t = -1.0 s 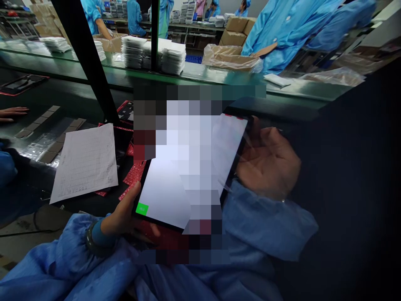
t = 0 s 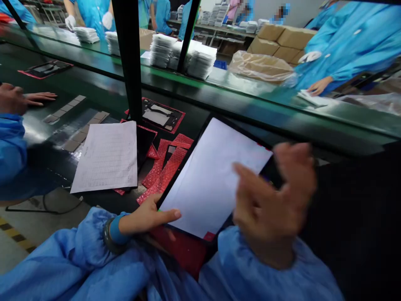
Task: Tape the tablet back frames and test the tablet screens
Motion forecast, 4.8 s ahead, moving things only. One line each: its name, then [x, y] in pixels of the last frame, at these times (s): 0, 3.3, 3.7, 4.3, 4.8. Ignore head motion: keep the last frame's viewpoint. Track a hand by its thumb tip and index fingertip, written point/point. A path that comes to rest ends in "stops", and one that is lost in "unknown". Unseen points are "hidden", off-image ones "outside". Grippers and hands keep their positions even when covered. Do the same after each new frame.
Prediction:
black tablet with protective film: [214, 177] [242, 189] [246, 184] [237, 188] [238, 187]
left hand: [184, 213]/[184, 208] [196, 242]/[195, 216] [198, 245]/[196, 212] [199, 237]/[197, 206] [200, 227]/[198, 200]
right hand: [243, 178]/[232, 163] [270, 278]/[271, 246] [276, 270]/[267, 243] unknown

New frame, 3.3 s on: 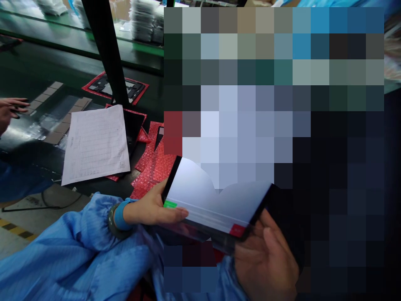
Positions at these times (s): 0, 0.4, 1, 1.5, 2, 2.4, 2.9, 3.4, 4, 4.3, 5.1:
black tablet with protective film: [233, 159] [237, 154] [229, 158] [229, 158] [238, 172] [238, 179] [240, 177] [239, 177] [237, 180] [237, 181] [243, 179]
left hand: [190, 213]/[188, 191] [192, 216]/[189, 187] [193, 208]/[191, 182] [194, 200]/[192, 176] [207, 212]/[203, 188] [208, 213]/[204, 188] [207, 217]/[204, 191] [208, 216]/[204, 192] [208, 218]/[205, 195] [208, 222]/[205, 197] [209, 222]/[206, 197]
right hand: [259, 234]/[260, 208] [264, 227]/[257, 206] unknown

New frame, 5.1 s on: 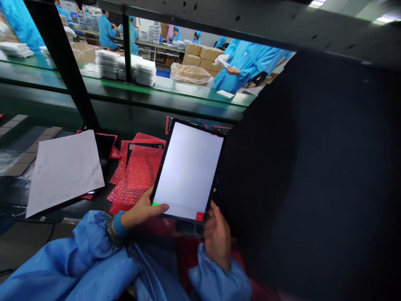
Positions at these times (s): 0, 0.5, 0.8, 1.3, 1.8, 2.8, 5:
black tablet with protective film: [189, 170] [189, 170] [190, 170] [186, 170] [190, 172] [211, 170] hidden
left hand: [169, 205]/[169, 190] [169, 205]/[169, 189] [172, 206]/[171, 188] [171, 201]/[169, 186] [175, 202]/[173, 187] [184, 218]/[182, 200] unknown
right hand: [216, 205]/[207, 196] [218, 207]/[206, 197] [216, 208]/[204, 201] [212, 205]/[201, 197] [221, 211]/[208, 199] [243, 228]/[230, 212] [177, 175]/[177, 166]

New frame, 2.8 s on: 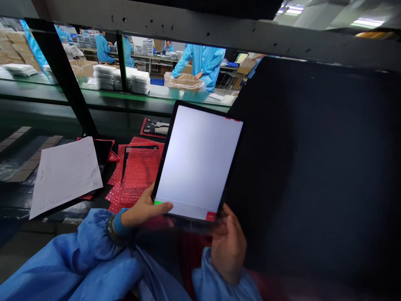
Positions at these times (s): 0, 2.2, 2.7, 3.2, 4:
black tablet with protective film: [199, 163] hidden [154, 161] [159, 156] [157, 154]
blue marker pen: hidden hidden hidden [211, 186] [200, 211]
right hand: [229, 214]/[219, 202] [172, 173]/[172, 165] [175, 180]/[174, 175] [209, 182]/[211, 177] [184, 211]/[195, 202]

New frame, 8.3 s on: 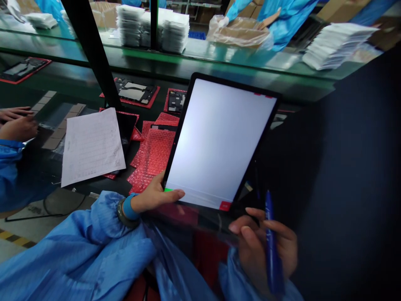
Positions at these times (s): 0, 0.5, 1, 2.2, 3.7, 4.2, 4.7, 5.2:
black tablet with protective film: [219, 142] [228, 148] [230, 151] hidden [172, 151] [172, 153] [175, 154] [203, 165]
blue marker pen: [273, 244] [281, 253] [286, 256] [221, 233] [242, 196] [217, 183] [243, 200] [233, 201]
left hand: [187, 194]/[187, 180] [193, 198]/[191, 181] [196, 200]/[194, 184] unknown
right hand: [240, 224]/[262, 219] [248, 230]/[272, 227] [250, 233]/[274, 229] [203, 206]/[205, 204] [228, 191]/[232, 187] [215, 181]/[209, 175] [225, 192]/[230, 191] unknown

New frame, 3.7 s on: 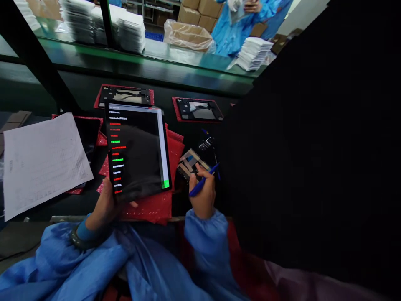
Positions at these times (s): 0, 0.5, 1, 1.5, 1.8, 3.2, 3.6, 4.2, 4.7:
black tablet with protective film: [138, 152] [138, 154] [141, 154] [167, 160] [153, 156] [163, 167] [161, 177] [158, 185] [160, 190]
blue marker pen: [204, 181] [186, 174] [204, 184] [196, 187] [189, 189] [197, 186] [196, 188] hidden hidden
left hand: [109, 178]/[134, 180] [112, 178]/[132, 182] [115, 178]/[133, 181] [139, 180]/[145, 181] [134, 177]/[132, 180] [140, 185]/[143, 187] [137, 189]/[142, 188] [138, 197]/[139, 196] [140, 199]/[143, 187]
right hand: [193, 179]/[195, 175] [184, 172]/[178, 168] [190, 180]/[194, 178] unknown

